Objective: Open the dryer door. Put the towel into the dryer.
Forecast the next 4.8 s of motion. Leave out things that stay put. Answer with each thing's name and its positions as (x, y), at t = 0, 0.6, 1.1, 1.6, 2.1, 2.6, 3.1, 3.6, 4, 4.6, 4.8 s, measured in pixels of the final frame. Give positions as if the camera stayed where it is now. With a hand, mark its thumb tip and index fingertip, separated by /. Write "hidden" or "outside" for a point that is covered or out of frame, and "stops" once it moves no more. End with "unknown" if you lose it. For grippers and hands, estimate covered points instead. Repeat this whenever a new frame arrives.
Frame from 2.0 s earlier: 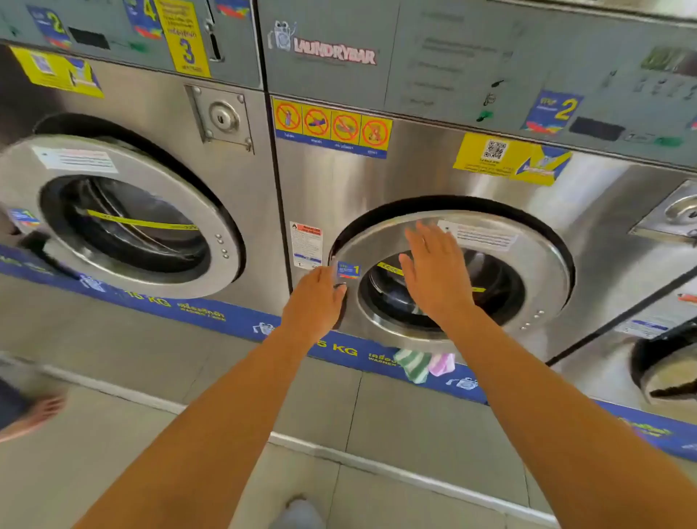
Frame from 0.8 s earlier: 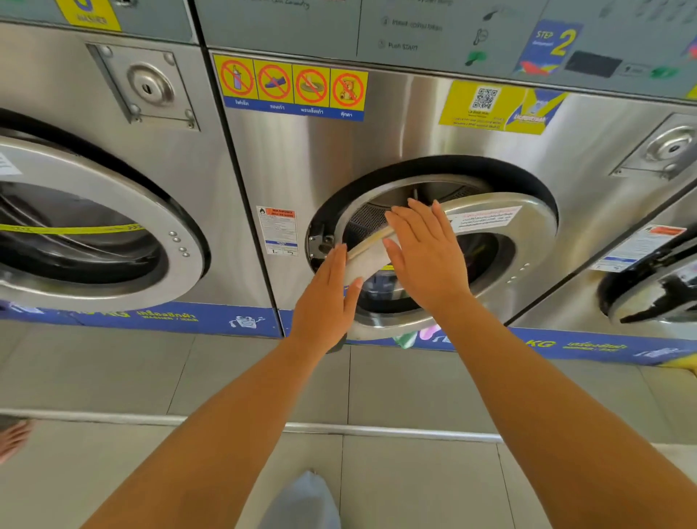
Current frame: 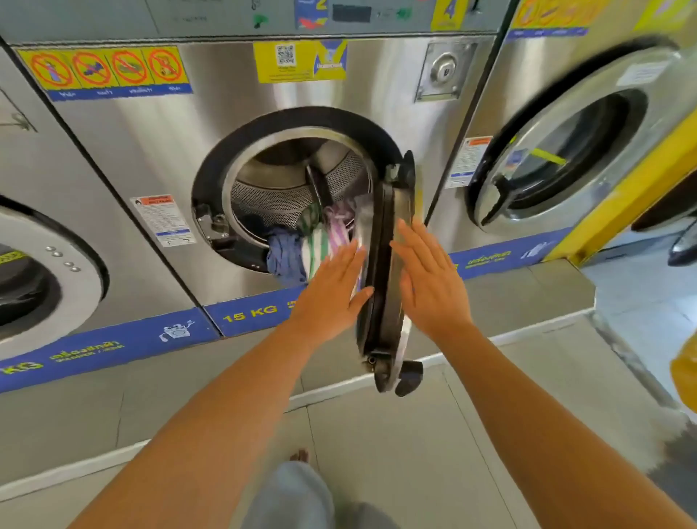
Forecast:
round steel dryer door: (388, 273) (438, 255) (467, 245) (473, 245) (369, 214) stops
dark blue cloth: (285, 254) (285, 254) (285, 254) (285, 254) (285, 254) (285, 254) (285, 254) (286, 252) (278, 202) (280, 185) (280, 185)
green and white striped towel: (315, 242) (315, 242) (315, 242) (315, 242) (315, 242) (315, 242) (315, 242) (315, 242) (315, 242) (315, 242) (302, 199)
left hand: (369, 287)/(360, 247) (440, 259)/(452, 229) (475, 251)/(489, 214) (453, 254)/(453, 217) (326, 285)/(317, 264) (289, 267)/(283, 253) (297, 255)/(290, 226) (285, 267)/(281, 250) (266, 203)/(258, 197) (305, 233)/(296, 214) (318, 255)/(312, 227)
right hand: (405, 263)/(396, 239) (488, 251)/(519, 224) (520, 236)/(565, 212) (504, 248)/(551, 225) (368, 294)/(378, 272) (317, 272)/(322, 255) (311, 254)/(311, 230) (313, 249)/(310, 238) (313, 248)/(311, 237) (315, 245)/(319, 227) (321, 235)/(330, 221)

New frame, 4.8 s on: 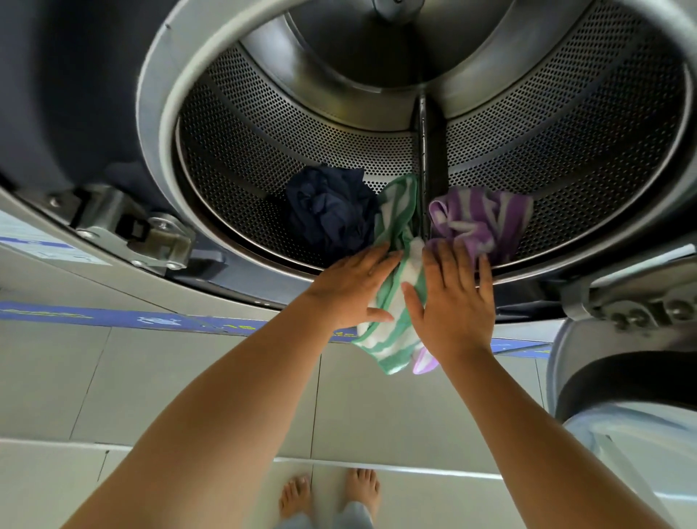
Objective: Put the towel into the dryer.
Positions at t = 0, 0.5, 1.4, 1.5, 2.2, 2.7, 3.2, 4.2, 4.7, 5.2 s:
dark blue cloth: (331, 209) (331, 209) (331, 209) (331, 209) (336, 183) (340, 195) (281, 195) (282, 199) (295, 211) (295, 211)
green and white striped towel: (394, 278) (383, 282) (378, 197) (373, 207) (371, 230) (374, 230) (381, 230) (356, 221) (379, 213) (382, 221)
purple and white striped towel: (475, 229) (475, 229) (440, 228) (447, 201) (474, 217) (474, 217) (474, 217) (474, 217) (469, 215) (476, 206)
left hand: (391, 315)/(398, 248) (367, 279)/(376, 269) (360, 216)/(371, 189) (357, 217)/(367, 198) (319, 199)/(316, 176) (328, 230)/(346, 169) (295, 206)/(284, 185) (311, 220)/(291, 190) (415, 260)/(413, 207) (374, 253)/(387, 218)
right hand: (411, 279)/(439, 247) (408, 283)/(444, 244) (484, 187)/(497, 159) (477, 163)/(490, 127) (389, 228)/(378, 196) (377, 245)/(371, 205) (395, 223)/(387, 203) (351, 251)/(340, 221) (436, 235)/(450, 201) (420, 244)/(441, 189)

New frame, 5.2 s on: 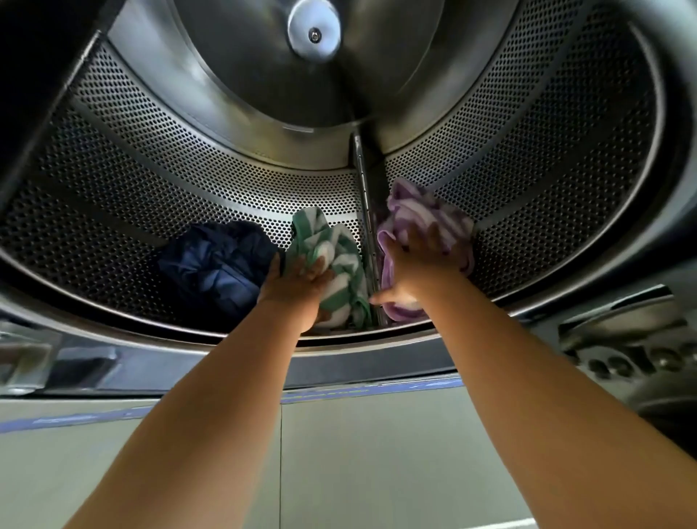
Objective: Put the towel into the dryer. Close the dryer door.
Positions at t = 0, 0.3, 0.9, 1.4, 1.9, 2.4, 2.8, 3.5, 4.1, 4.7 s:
left hand: (323, 305)/(334, 264) (311, 293)/(335, 257) (345, 286)/(329, 237) (326, 358)/(297, 278) unknown
right hand: (373, 290)/(387, 229) (406, 272)/(401, 236) (400, 262)/(401, 226) (436, 367)/(448, 283) unknown

